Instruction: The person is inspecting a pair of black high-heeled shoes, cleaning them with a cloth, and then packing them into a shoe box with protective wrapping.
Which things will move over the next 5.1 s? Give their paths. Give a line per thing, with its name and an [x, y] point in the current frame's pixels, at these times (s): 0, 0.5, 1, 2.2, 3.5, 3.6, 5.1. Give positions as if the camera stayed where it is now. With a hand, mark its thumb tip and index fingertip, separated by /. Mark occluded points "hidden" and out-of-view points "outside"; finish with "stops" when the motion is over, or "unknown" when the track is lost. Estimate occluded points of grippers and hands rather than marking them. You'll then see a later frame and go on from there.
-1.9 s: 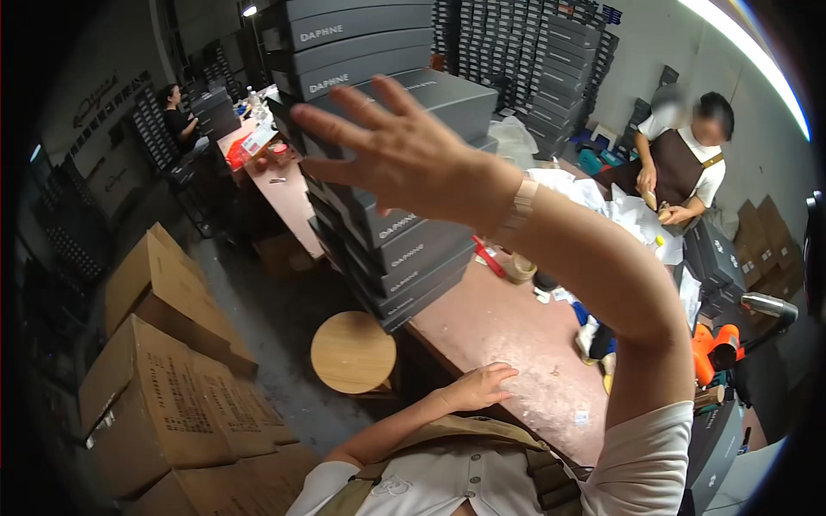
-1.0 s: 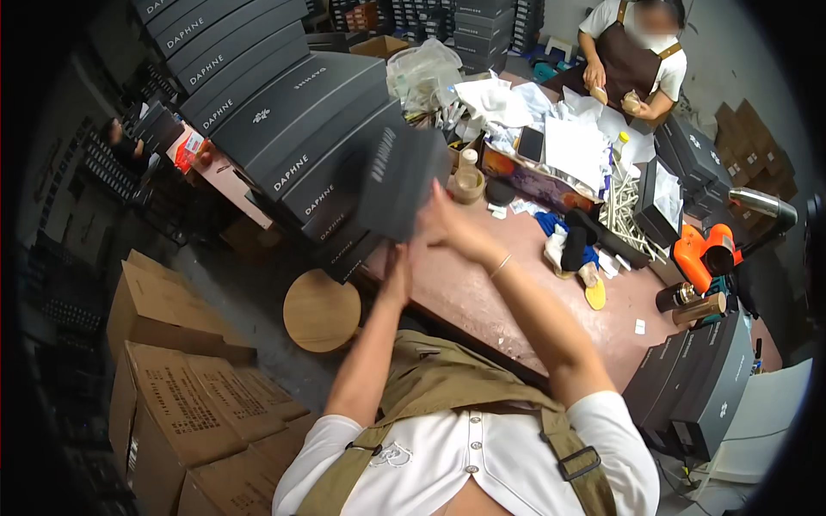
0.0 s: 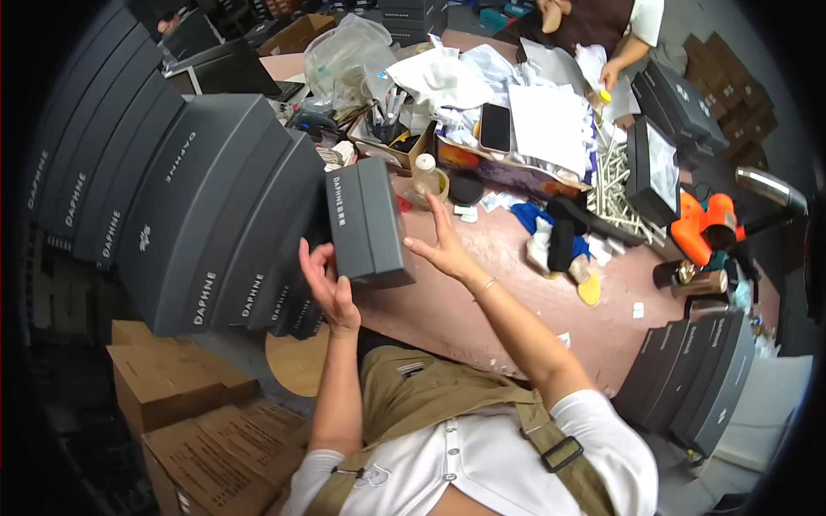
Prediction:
dark gray shoe box base: [374, 226] [416, 271] [479, 306] stops
dark gray shoe box lid: [354, 222] [417, 248] [483, 302] [419, 265] [394, 299] stops
black high-heeled shoe: hidden hidden hidden hidden [484, 287] [482, 288] [479, 331]
white translucent shoe wrapping bag: hidden hidden hidden [485, 297] [483, 281] [481, 282] [445, 357]
left hand: [342, 278]/[303, 243] [342, 251]/[373, 247] [436, 308]/[437, 311] [408, 328]/[410, 285] [466, 306]/[472, 286] [463, 309]/[468, 288] [419, 344]/[427, 341]
right hand: [406, 243]/[422, 196] [416, 363]/[405, 323] [506, 322]/[505, 323] [520, 304]/[525, 295] [482, 305]/[482, 275] [480, 302]/[481, 271] [494, 360]/[471, 317]

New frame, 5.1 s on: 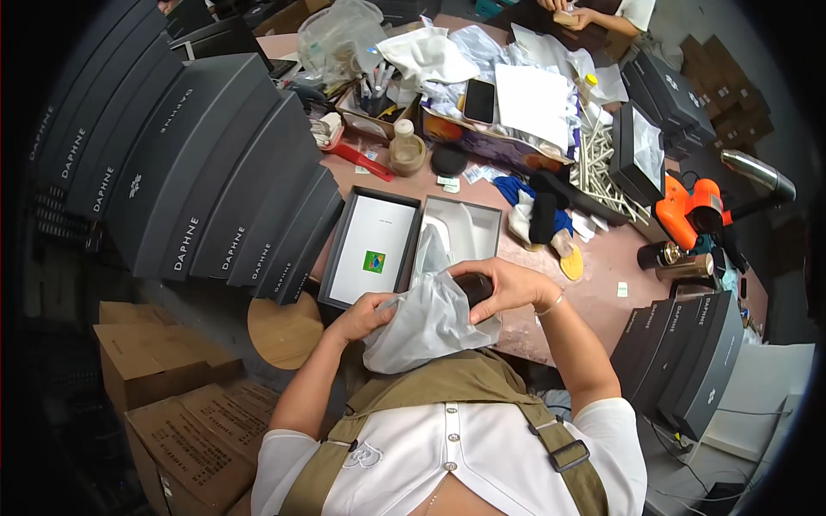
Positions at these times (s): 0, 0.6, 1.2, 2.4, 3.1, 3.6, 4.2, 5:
black high-heeled shoe: [458, 294] [493, 252] [418, 295] [386, 291] [397, 290] [407, 294] [422, 296] [413, 296]
white translucent shoe wrapping bag: [423, 320] [370, 222] [377, 220] stops
crumpled white paper stuffing: hidden hidden [411, 287] [452, 233] stops
left hand: [398, 308]/[406, 308] [370, 269]/[361, 253] [381, 258]/[420, 263] [345, 261]/[374, 258] [368, 263]/[383, 258] [365, 259]/[407, 261] [386, 268]/[428, 272] [384, 252]/[402, 248]
right hand: [473, 321]/[449, 278] [539, 260]/[520, 259] [426, 298]/[436, 289] [463, 292]/[463, 281] [430, 339]/[436, 336] [493, 336]/[484, 323] [408, 346]/[420, 304] [395, 343]/[390, 300]

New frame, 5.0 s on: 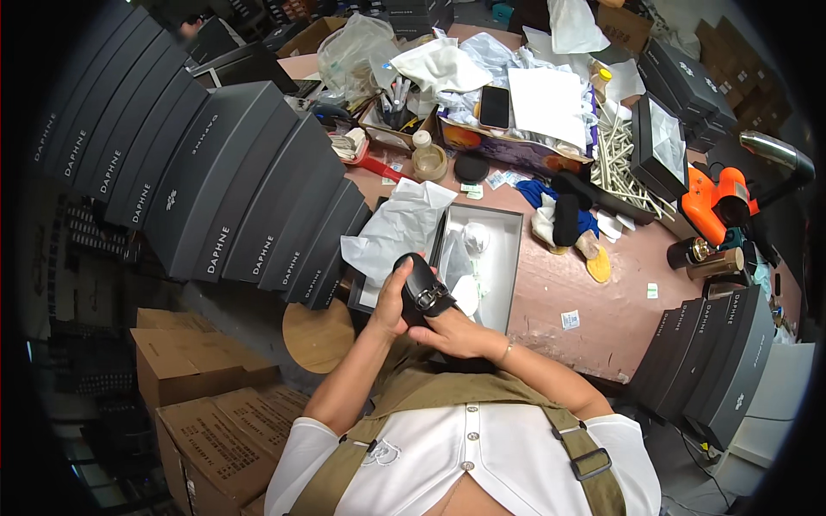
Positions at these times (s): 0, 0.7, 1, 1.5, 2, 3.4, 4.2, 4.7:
black high-heeled shoe: [430, 299] [452, 306] [441, 302] [466, 323] [485, 351] [451, 346] [419, 325] [427, 324]
white cardboard shoe insert: [466, 294] [466, 294] [466, 294] [466, 294] [466, 294] [466, 294] [466, 298] [434, 317]
left hand: [400, 257]/[421, 254] [430, 332]/[444, 262] [387, 344]/[432, 260] [451, 357]/[457, 309] [445, 420]/[452, 420] [406, 365]/[414, 353] [385, 279]/[416, 283] [397, 282]/[428, 280]
right hand: [411, 344]/[408, 303] [508, 298]/[441, 278] [522, 286]/[439, 270] [499, 313]/[444, 305] [505, 412]/[448, 388] [451, 345]/[430, 372] [481, 314]/[476, 295] [451, 336]/[447, 330]

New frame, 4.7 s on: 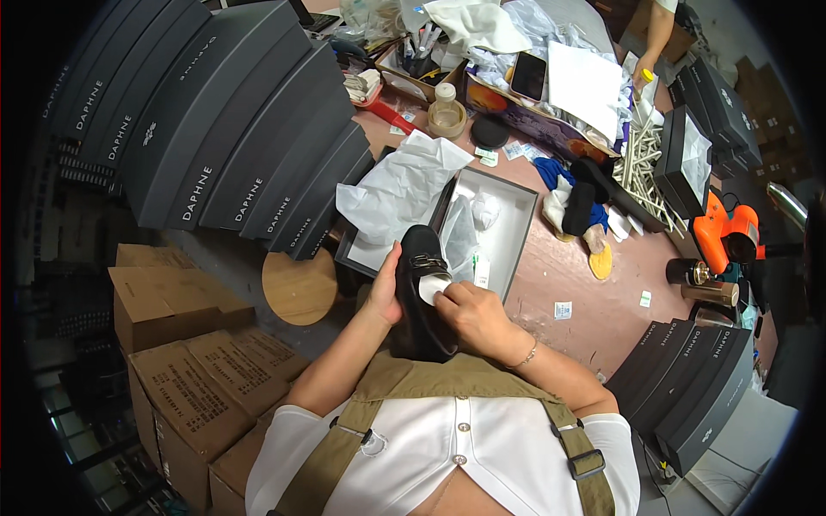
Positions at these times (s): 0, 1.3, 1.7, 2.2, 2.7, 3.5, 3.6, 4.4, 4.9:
black high-heeled shoe: [423, 294] [436, 289] [432, 283] [439, 285] [405, 271] [407, 254] [410, 253] [410, 265] [409, 272]
crumpled white paper stuffing: [484, 210] [440, 282] [434, 273] hidden hidden hidden hidden hidden hidden
left hand: [396, 242]/[430, 245] [403, 243]/[434, 247] [399, 244]/[433, 246] [404, 245]/[438, 246] [404, 258]/[417, 248] [411, 242]/[424, 256] [415, 241]/[426, 255] [410, 244]/[427, 257] [410, 251]/[427, 257]
right hand: [448, 313]/[444, 305] [449, 287]/[449, 267] [446, 285]/[451, 260] [437, 273]/[446, 220] [439, 278]/[440, 214] [445, 327]/[443, 285] [444, 326]/[443, 281] [489, 270]/[446, 273] [473, 284]/[452, 276]

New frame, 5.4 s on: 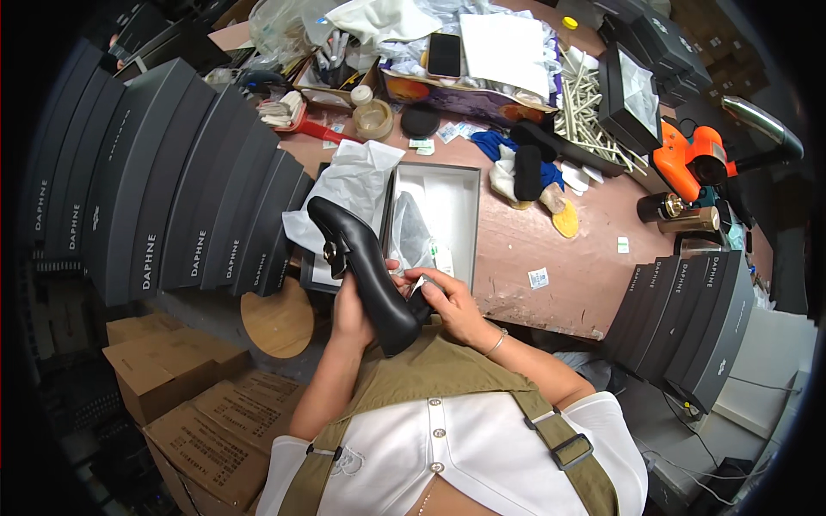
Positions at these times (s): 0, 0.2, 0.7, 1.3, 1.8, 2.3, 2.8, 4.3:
black high-heeled shoe: [366, 276] [368, 279] [362, 245] [381, 245] [373, 245] [360, 282] [357, 291] [345, 295]
black polishing sponge: [527, 173] [527, 173] [525, 172] [499, 240] stops
white cleaning cloth: [503, 175] [503, 175] [503, 175] [504, 178] [531, 176] [454, 317] [415, 281] [410, 283]
left hand: [359, 267]/[387, 260] [375, 294]/[385, 266] [388, 262]/[384, 248] [405, 264]/[398, 249] [394, 255]/[391, 243] [392, 291]/[379, 274] [386, 298]/[379, 287] [369, 295]/[376, 285]
right hand: [430, 277]/[408, 274] [424, 284]/[409, 278] [523, 182]/[548, 159] [515, 213]/[521, 206] [540, 193]/[542, 194] [451, 306]/[445, 294] [429, 300]/[415, 283] [420, 302]/[414, 288]

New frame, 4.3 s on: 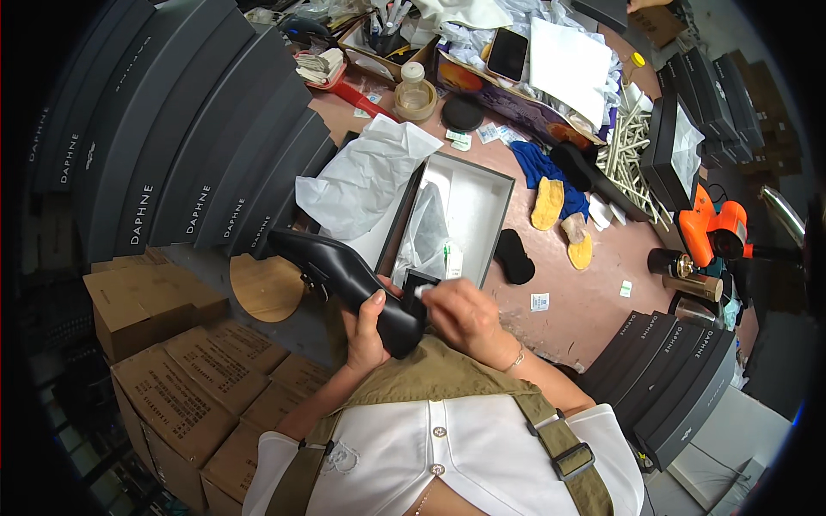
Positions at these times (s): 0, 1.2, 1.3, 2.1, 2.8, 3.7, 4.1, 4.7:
black high-heeled shoe: [351, 286] [366, 232] [366, 228] [349, 211] [330, 246] [333, 276] [336, 276] [379, 272]
white cleaning cloth: [423, 292] [448, 104] [445, 101] [478, 117] [437, 253] [440, 292] [405, 288] [466, 283]
clear bottle with white cap: [413, 86] [413, 86] [414, 85] [459, 82] [412, 87] stops
left hand: [377, 293]/[384, 282] [387, 244]/[393, 236] [387, 237]/[395, 231] [364, 214]/[380, 210] [353, 248]/[360, 238] [360, 287]/[363, 273] [365, 283]/[368, 269] [351, 270]/[385, 253]
right hand: [429, 311]/[427, 298] [439, 86]/[438, 80] [434, 74]/[432, 68] [511, 94]/[524, 95] [448, 236]/[442, 224] [413, 318]/[398, 302] [418, 311]/[402, 291] [468, 253]/[457, 243]

